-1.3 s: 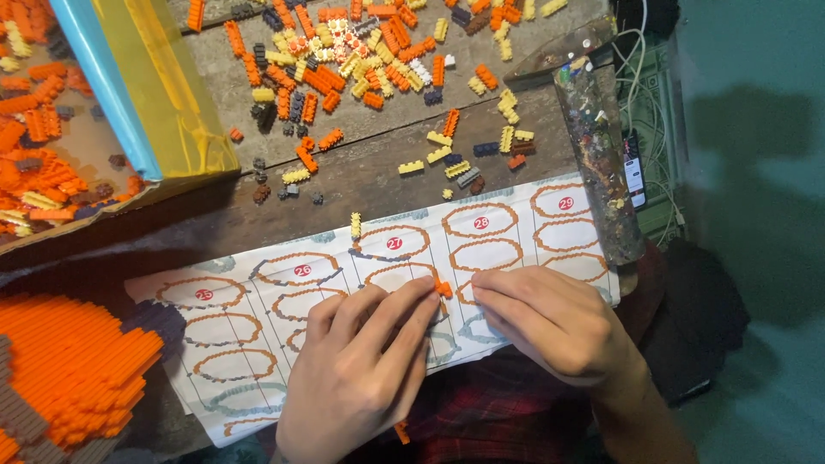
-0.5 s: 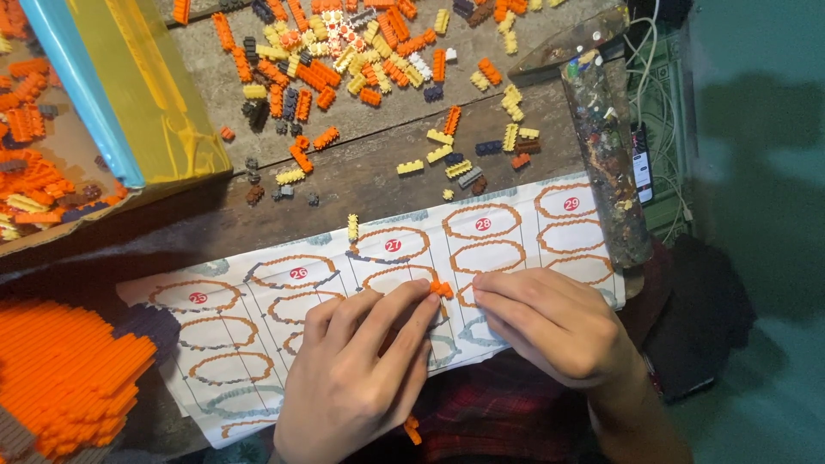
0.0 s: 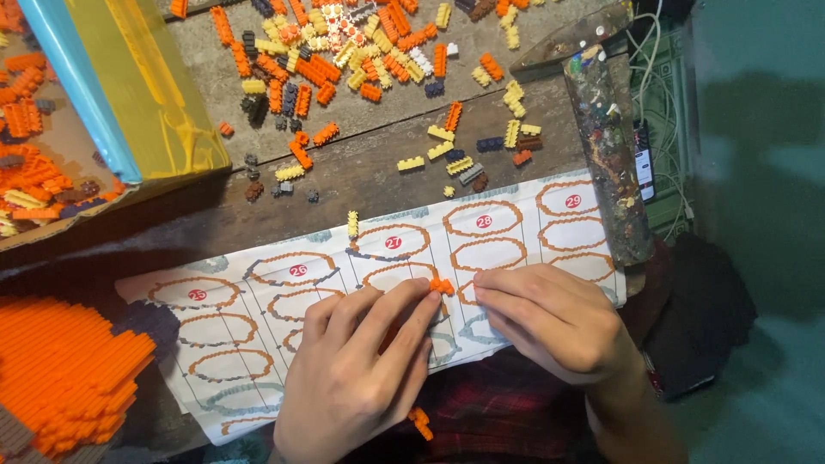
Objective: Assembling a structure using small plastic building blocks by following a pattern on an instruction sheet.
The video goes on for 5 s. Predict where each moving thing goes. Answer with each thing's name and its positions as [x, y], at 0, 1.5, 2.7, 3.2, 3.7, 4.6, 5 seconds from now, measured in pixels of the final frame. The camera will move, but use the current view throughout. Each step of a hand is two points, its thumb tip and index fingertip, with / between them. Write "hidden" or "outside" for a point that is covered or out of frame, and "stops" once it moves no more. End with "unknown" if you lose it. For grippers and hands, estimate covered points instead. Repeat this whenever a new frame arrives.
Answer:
small orange block: [370, 92] [370, 92] [370, 92] [370, 92] [370, 92] [406, 131] [427, 188]
right hand: [485, 312]/[481, 296] [485, 312]/[483, 296] [475, 325]/[471, 303] [468, 315]/[468, 297] [463, 328]/[451, 302] [412, 155]/[411, 145] [519, 309]/[509, 288]

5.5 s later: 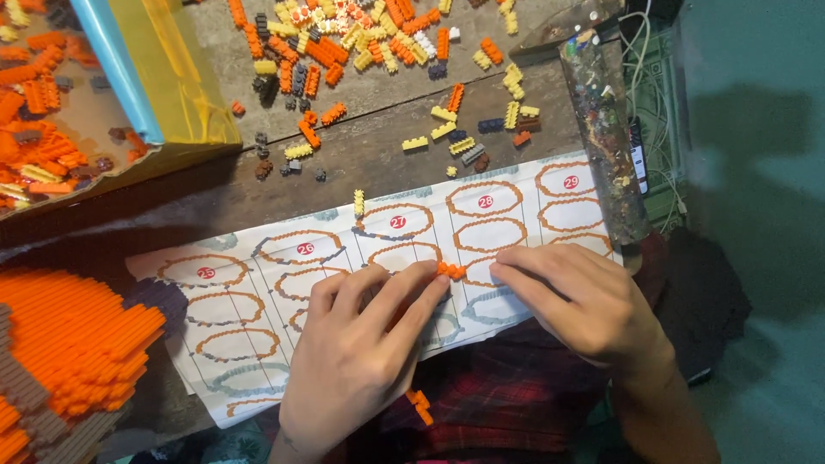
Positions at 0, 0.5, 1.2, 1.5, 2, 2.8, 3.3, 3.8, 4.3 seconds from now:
small orange block: [451, 226] [469, 276] hidden hidden hidden hidden hidden hidden hidden
left hand: [430, 322]/[441, 277] [428, 321]/[439, 276] [427, 326]/[436, 278] [420, 326]/[434, 275] [419, 332]/[427, 286] [438, 330]/[438, 280] stops
right hand: [513, 293]/[500, 268] [485, 304]/[478, 285] [486, 302]/[470, 275] [463, 263]/[451, 244] [320, 129]/[307, 116] [508, 296]/[508, 276] [507, 293]/[504, 277] [491, 301]/[495, 287] [472, 296]/[479, 283]

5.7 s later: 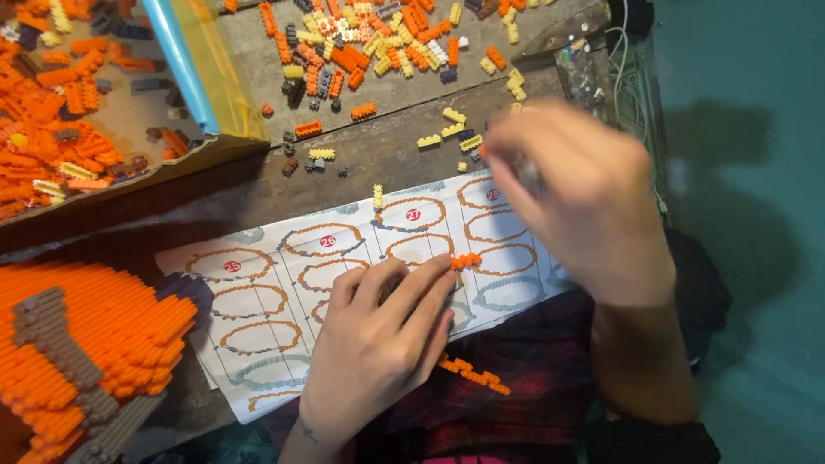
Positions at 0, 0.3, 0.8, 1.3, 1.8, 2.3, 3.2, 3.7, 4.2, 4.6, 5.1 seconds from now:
orange block chain: [463, 260] [461, 260] [463, 260] [463, 254] [456, 255] [475, 331] hidden hidden [422, 365] [459, 264] [424, 237]
long orange block: [483, 151] [500, 236] [482, 255] [481, 249] hidden hidden hidden hidden hidden hidden hidden
left hand: [444, 309]/[449, 269] [445, 309]/[450, 269] [446, 309]/[451, 268] [447, 305]/[453, 266] [438, 304]/[447, 269] [432, 285]/[445, 271] [429, 281]/[443, 266] [429, 280]/[443, 267] [424, 291]/[435, 261] [424, 319]/[418, 271] [384, 266]/[389, 236]
right hand: [495, 157]/[493, 147] [509, 263]/[505, 241] [494, 275]/[493, 253] [488, 273]/[485, 254] [499, 272]/[493, 255] [483, 265]/[480, 268] [417, 339]/[433, 344] [406, 337]/[415, 324] [445, 385]/[433, 368] [514, 264]/[512, 242] [486, 238]/[484, 214]

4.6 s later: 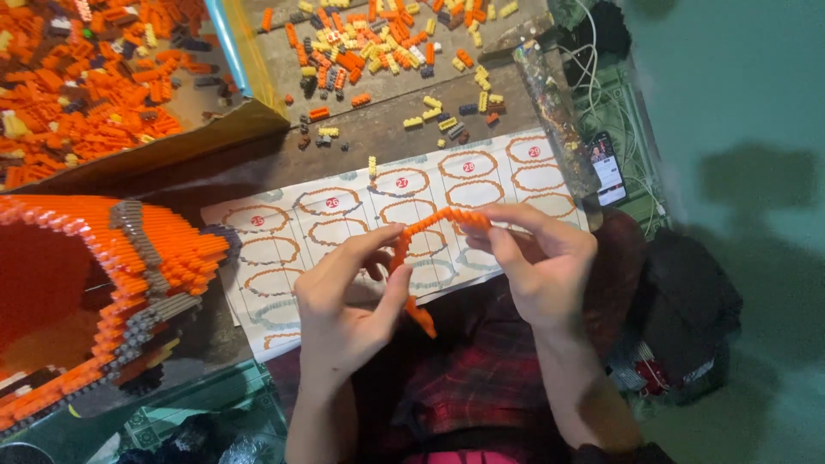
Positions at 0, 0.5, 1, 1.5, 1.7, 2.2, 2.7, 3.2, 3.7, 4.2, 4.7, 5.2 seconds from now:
orange block chain: [432, 219] [404, 196] [405, 199] [404, 190] [408, 187] [420, 187] [434, 190] [443, 200] stops
left hand: [407, 274]/[398, 225] [374, 226]/[377, 199] [387, 223]/[385, 205] [386, 220]/[373, 197] [387, 223]/[377, 201] [392, 215]/[386, 190] [434, 248]/[439, 213] stops
right hand: [492, 237]/[488, 215] [466, 213]/[461, 190] [449, 185]/[441, 172] [403, 80]/[401, 73] [420, 81]/[414, 63] [493, 237]/[494, 218] [493, 236]/[492, 218] [487, 243]/[485, 222] [476, 243]/[472, 226] [476, 242]/[472, 224] [477, 244]/[472, 224] [468, 239]/[468, 222]

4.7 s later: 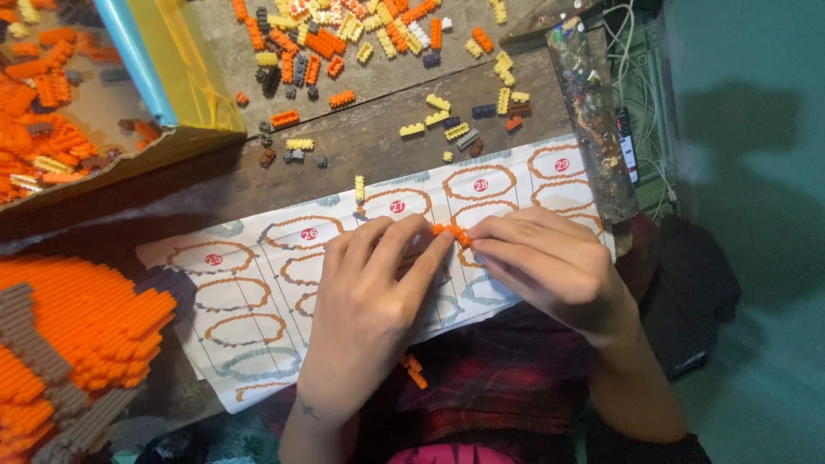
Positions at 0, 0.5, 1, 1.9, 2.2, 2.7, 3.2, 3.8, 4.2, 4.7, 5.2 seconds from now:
orange block chain: [450, 231] [447, 233] [446, 242] [459, 244] [460, 243] [459, 242] [458, 243] [457, 241] [456, 243] [436, 380] [461, 245]
long orange block: [436, 34] [436, 34] [436, 34] [509, 235] [506, 235] [504, 235] [474, 244] [470, 239] [470, 238] hidden hidden
ridged orange block: [342, 99] [342, 99] [342, 99] [342, 99] [342, 99] [342, 99] [342, 99] [342, 99] [342, 99] [342, 99] [519, 183]
left hand: [437, 277]/[446, 232] [436, 275]/[444, 235] [434, 272]/[439, 237] [441, 279]/[453, 238] [439, 283]/[453, 235] [439, 284]/[451, 236] [439, 282]/[449, 236] [438, 284]/[448, 238] [440, 282]/[448, 238] [431, 282]/[438, 250] [433, 284]/[447, 239]
right hand: [481, 262]/[478, 243] [475, 264]/[476, 247] [480, 147]/[457, 127] [517, 256]/[516, 239] [516, 256]/[513, 235] [516, 254]/[513, 233] [483, 264]/[485, 242] [481, 263]/[478, 241] [480, 268]/[473, 244] [375, 135]/[370, 119] [536, 205]/[538, 173]

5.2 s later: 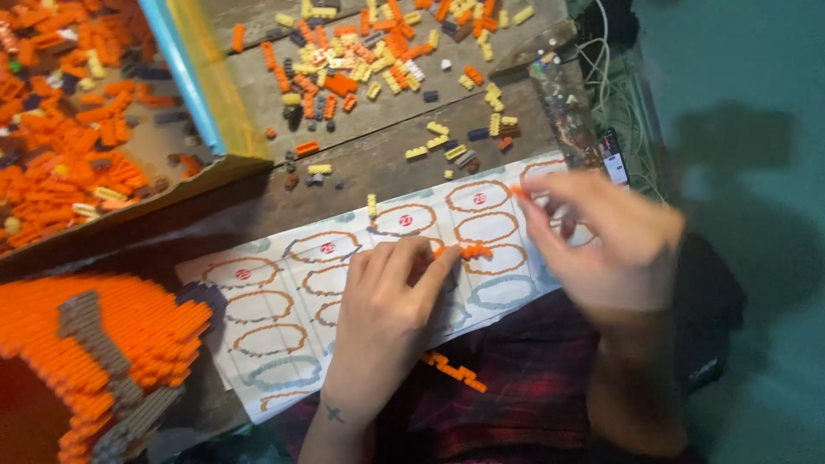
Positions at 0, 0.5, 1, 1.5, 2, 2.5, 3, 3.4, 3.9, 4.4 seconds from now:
ridged orange block: [517, 192] [505, 244] [493, 250] [490, 249] [489, 249] [485, 251] hidden hidden hidden hidden
left hand: [444, 287]/[455, 244] [450, 282]/[457, 243] [446, 279]/[458, 242] [449, 279]/[458, 242] [448, 280]/[459, 243] [451, 278]/[458, 245] [444, 274]/[448, 243] [442, 271]/[438, 262] [449, 277]/[453, 256] [461, 293]/[477, 246]
right hand: [532, 209]/[531, 180] [514, 262]/[516, 239] [506, 266]/[505, 243] [502, 265]/[503, 243] [500, 269]/[498, 247] [502, 273]/[495, 249] [469, 108]/[467, 103] [416, 43]/[409, 31] [430, 61]/[426, 48] [539, 262]/[530, 237]

